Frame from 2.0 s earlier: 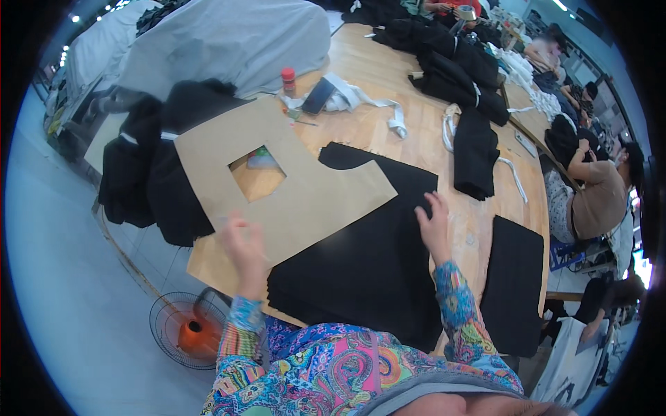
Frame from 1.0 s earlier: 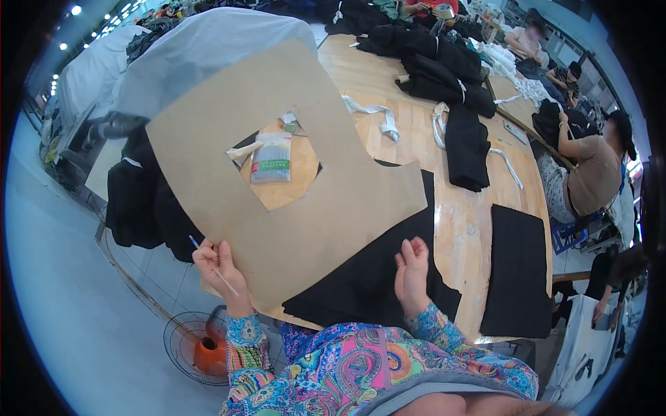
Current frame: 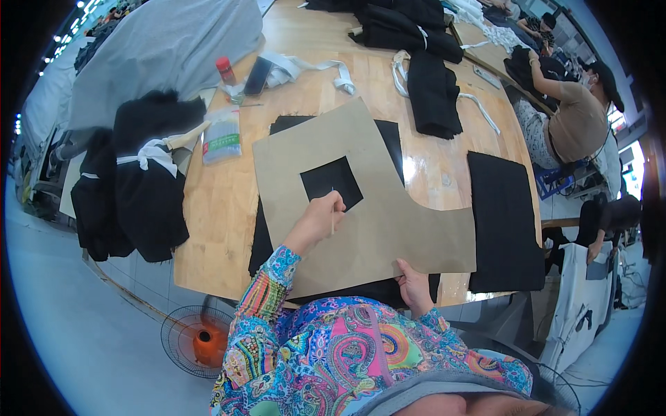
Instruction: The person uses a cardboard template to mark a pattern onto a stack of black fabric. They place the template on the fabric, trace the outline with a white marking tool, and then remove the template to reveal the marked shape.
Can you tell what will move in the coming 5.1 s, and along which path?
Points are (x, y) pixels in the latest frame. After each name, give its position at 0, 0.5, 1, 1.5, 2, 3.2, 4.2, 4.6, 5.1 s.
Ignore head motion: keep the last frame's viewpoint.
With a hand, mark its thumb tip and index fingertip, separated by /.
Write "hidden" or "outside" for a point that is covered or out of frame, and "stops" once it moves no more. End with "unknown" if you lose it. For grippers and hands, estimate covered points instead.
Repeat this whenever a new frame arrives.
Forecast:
thin white marking pen: (333, 211) (338, 213) (337, 214) (337, 211) (336, 211) (352, 198) (262, 239) stops
black fabric panel: (346, 192) (346, 192) (346, 192) (346, 192) (346, 192) (346, 192) (346, 192) (338, 204) (338, 203)
left hand: (342, 215)/(335, 213) (338, 211)/(338, 210) (339, 213)/(338, 211) (340, 213)/(338, 210) (342, 215)/(338, 208) (358, 196)/(353, 193) (274, 239)/(262, 233) stops

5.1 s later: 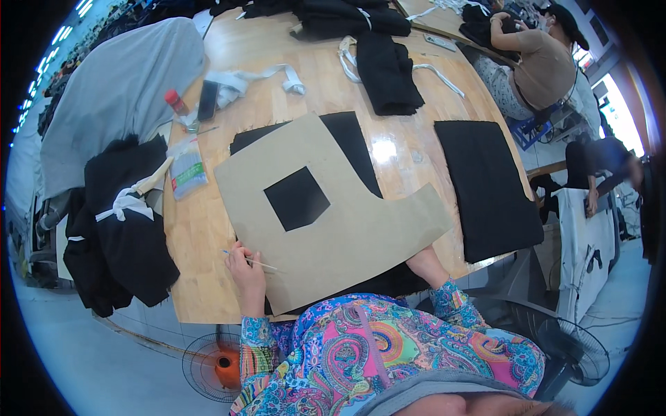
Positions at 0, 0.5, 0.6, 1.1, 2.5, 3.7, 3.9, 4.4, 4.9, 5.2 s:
thin white marking pen: (250, 260) (251, 261) (251, 260) (254, 253) (356, 277) (264, 294) stops
left hand: (259, 256)/(248, 254) (259, 255)/(251, 255) (259, 255)/(251, 255) (276, 252)/(268, 254) (369, 274)/(362, 277) (272, 287)/(266, 292) stops
right hand: (399, 247)/(398, 232) (398, 246)/(399, 229) (400, 246)/(400, 231) (403, 243)/(401, 228) (467, 210)/(466, 203) (278, 166)/(280, 141) (270, 169)/(272, 144) unknown

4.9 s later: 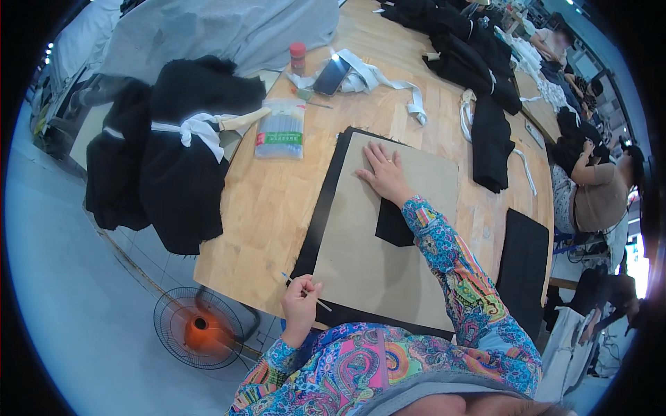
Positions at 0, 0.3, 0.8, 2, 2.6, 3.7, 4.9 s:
brown cardboard template with pocket cutout: (395, 251) (394, 249) (390, 248) (390, 249) (390, 249) (380, 252) (380, 252)
thin white marking pen: (307, 292) (306, 294) (298, 294) (295, 294) (295, 293) (348, 231) (402, 193)
left hand: (319, 285)/(313, 287) (318, 287)/(311, 290) (308, 289)/(302, 291) (305, 288)/(300, 290) (304, 288)/(300, 290) (357, 248)/(355, 237) (408, 189)/(406, 189)

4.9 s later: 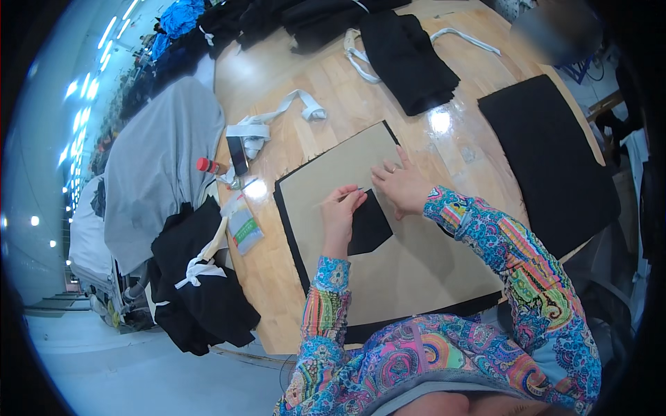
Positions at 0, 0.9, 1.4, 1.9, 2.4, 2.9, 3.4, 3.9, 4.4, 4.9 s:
thin white marking pen: (353, 194) (354, 195) (315, 217) (318, 216) (316, 218) (328, 239) (336, 260) (359, 258) (352, 260) (338, 262)
left hand: (355, 188)/(356, 186) (358, 192)/(356, 190) (318, 213)/(318, 211) (323, 211)/(322, 209) (321, 212)/(320, 211) (334, 235)/(332, 232) (342, 255)/(340, 252) (366, 253)/(366, 250) (359, 254)/(359, 251) (348, 256)/(347, 253)

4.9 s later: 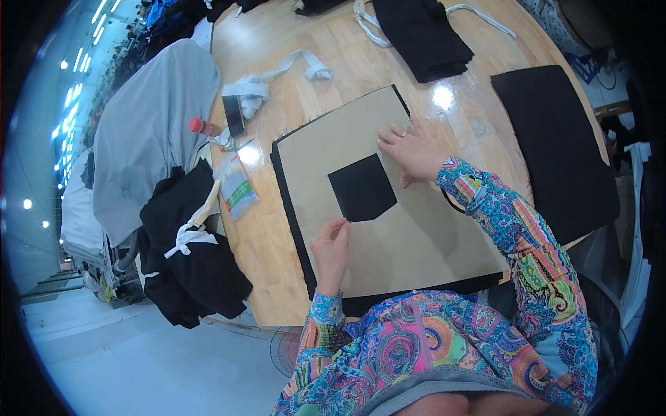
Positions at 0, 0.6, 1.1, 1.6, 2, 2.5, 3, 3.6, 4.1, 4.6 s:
thin white marking pen: (336, 230) (382, 215) (366, 225) (361, 224) (362, 165) (366, 162) (385, 210) (303, 250) (302, 241) (299, 240)
left hand: (347, 224)/(346, 221) (391, 209)/(389, 205) (374, 219)/(373, 215) (368, 214)/(368, 211) (369, 158)/(367, 156) (372, 157)/(370, 154) (393, 204)/(392, 200) (308, 235)/(300, 232) (307, 231)/(302, 231) (307, 228)/(301, 229)
right hand: (410, 184)/(384, 141) (409, 187)/(382, 140) (409, 185)/(383, 141) (411, 184)/(385, 142) (408, 183)/(382, 143) (407, 183)/(383, 144) (409, 185)/(383, 142) (408, 182)/(382, 142) (408, 179)/(402, 142) (412, 143)/(420, 120)

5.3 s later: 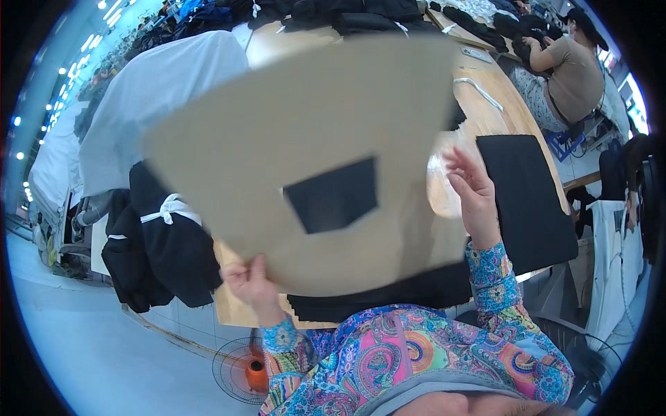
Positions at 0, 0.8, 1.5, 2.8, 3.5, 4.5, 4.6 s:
brown cardboard template with pocket cutout: (333, 161) (199, 212) (230, 217) stops
thin white marking pen: (246, 272) (191, 294) (295, 294) (465, 63) (505, 245) hidden hidden
black fabric panel: (354, 208) (354, 208) (367, 225) (497, 148) (521, 198) (530, 206) (530, 206)
left hand: (254, 257)/(242, 268) (184, 280)/(179, 286) (302, 292)/(304, 288) (487, 57)/(482, 60) (508, 244)/(511, 243) (320, 227)/(307, 219) (307, 233)/(297, 226)
right hand: (454, 178)/(454, 153) (417, 232)/(421, 219) (407, 299)/(407, 279) (604, 128)/(598, 117) (579, 236)/(578, 228) (419, 241)/(424, 222) (400, 252)/(405, 229)

